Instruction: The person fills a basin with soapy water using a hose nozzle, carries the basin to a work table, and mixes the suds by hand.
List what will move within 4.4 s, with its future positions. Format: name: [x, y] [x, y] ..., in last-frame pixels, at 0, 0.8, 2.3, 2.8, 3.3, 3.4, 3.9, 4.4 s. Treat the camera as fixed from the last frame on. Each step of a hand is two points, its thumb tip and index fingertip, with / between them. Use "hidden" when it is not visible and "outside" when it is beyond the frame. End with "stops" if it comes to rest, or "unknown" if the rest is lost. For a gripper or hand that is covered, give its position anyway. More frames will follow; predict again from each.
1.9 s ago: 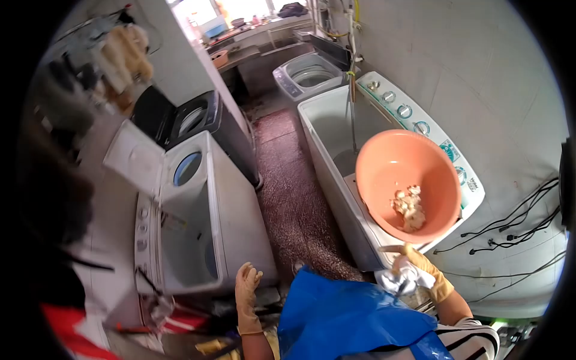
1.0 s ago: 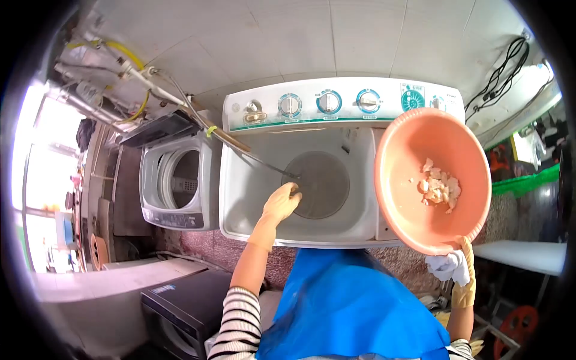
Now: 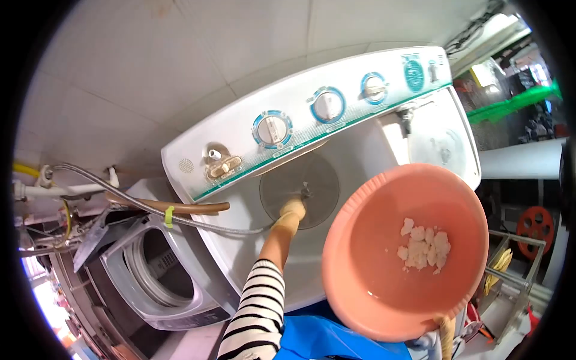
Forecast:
orange plastic basin: [405, 252] [397, 190] [441, 188] [447, 187] stops
metal hose with tap nozzle: [304, 192] [311, 266] [419, 218] [425, 193] [423, 186] [421, 185] [421, 188] [420, 190]
crumpled white cloth: [425, 346] [419, 284] [440, 277] [448, 279] [421, 312] [419, 314] [428, 317] [424, 312]
left hand: [303, 203]/[297, 202] [324, 292]/[312, 280] [423, 246]/[400, 230] [426, 219]/[403, 208] [426, 210]/[404, 196] [423, 210]/[402, 196] [422, 216]/[398, 200] [422, 215]/[404, 200]
right hand: [436, 318]/[435, 308] [435, 258]/[429, 248] [462, 249]/[454, 254] [476, 254]/[463, 249] [439, 293]/[433, 293] [438, 297]/[432, 296] [446, 301]/[444, 303] [442, 298]/[436, 296]

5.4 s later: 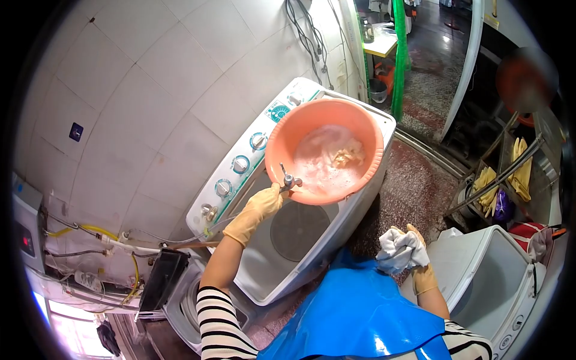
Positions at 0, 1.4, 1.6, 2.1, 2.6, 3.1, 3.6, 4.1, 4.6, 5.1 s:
crumpled white cloth: [401, 250] [388, 258] [379, 254] [373, 248] [391, 247] [397, 248] stops
right hand: [411, 226]/[396, 230] [396, 241]/[387, 254] [380, 236]/[375, 247] [374, 239]/[374, 246] [392, 232]/[385, 246] [401, 232]/[393, 242] [396, 237]/[392, 243] [393, 238]/[392, 244] [396, 235]/[393, 243] [402, 226]/[390, 238]

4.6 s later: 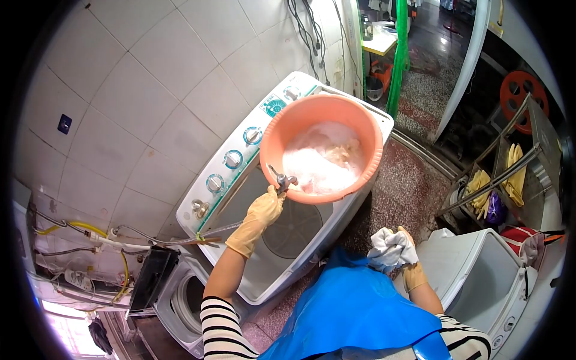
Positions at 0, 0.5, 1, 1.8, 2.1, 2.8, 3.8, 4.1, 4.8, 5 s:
crumpled white cloth: [392, 249] [392, 248] [392, 248] [389, 245] [394, 247] [382, 240] stops
right hand: [394, 237]/[391, 244] [400, 227]/[387, 239] [392, 239]/[388, 245] [390, 238]/[382, 244] [400, 243]/[388, 246] [386, 222]/[372, 239] [381, 236]/[372, 242] stops

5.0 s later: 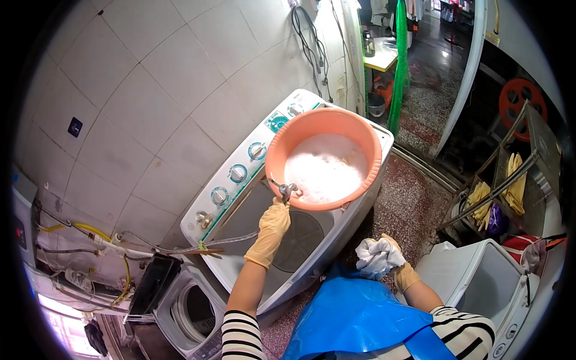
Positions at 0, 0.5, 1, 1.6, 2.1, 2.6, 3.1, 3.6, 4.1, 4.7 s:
crumpled white cloth: [379, 256] [379, 256] [382, 254] [386, 264] [380, 265] [377, 266] [377, 268] [369, 271] [372, 269] [376, 270]
right hand: [382, 246]/[373, 256] [380, 241]/[371, 256] [398, 228]/[376, 220] [379, 262]/[364, 227] [371, 256]/[358, 233] [368, 257]/[355, 245] [367, 259]/[354, 247] [354, 259]/[341, 253] [356, 258]/[344, 253] [359, 257]/[347, 254]

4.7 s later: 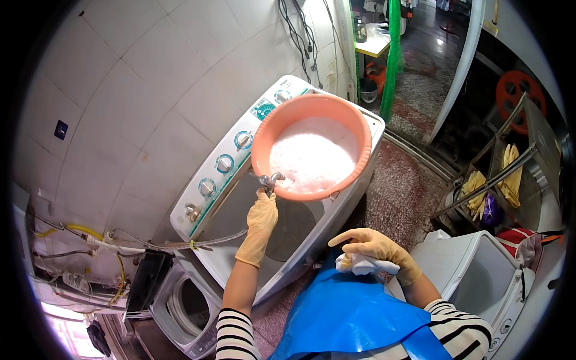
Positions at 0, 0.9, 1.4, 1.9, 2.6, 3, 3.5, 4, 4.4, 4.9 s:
metal hose with tap nozzle: [269, 182] [287, 133] [291, 138] [283, 138] [262, 177] [270, 184] [273, 185] [270, 181] [276, 191] [282, 192]
crumpled white cloth: [365, 265] [388, 272] [384, 275] [384, 277] [383, 273] [380, 274] [323, 247] [286, 217] [287, 227] [294, 226]
left hand: [273, 195]/[263, 192] [280, 140]/[279, 133] [286, 153]/[283, 146] [281, 145]/[274, 141] [266, 189]/[254, 187] [275, 197]/[265, 192] [271, 198]/[266, 195] [274, 205]/[267, 193] [275, 215]/[279, 220] [271, 204]/[276, 219]
right hand: [347, 251]/[335, 247] [379, 252]/[367, 245] [373, 254]/[361, 246] [373, 256]/[362, 248] [370, 254]/[359, 248] [365, 257]/[354, 250] [296, 224]/[289, 200] [265, 186]/[270, 178] [268, 204]/[268, 188] [271, 203]/[271, 186]

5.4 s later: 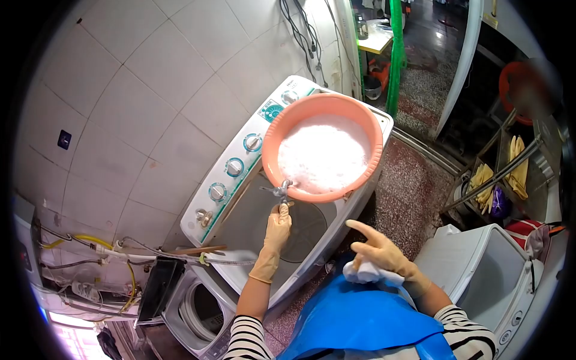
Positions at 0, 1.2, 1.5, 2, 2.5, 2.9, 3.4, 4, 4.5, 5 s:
left hand: [285, 205]/[292, 207] [280, 212]/[273, 205] [280, 211]/[272, 203] [281, 211]/[269, 198] stops
right hand: [356, 248]/[350, 227] [368, 231]/[358, 220] [364, 231]/[354, 222] stops

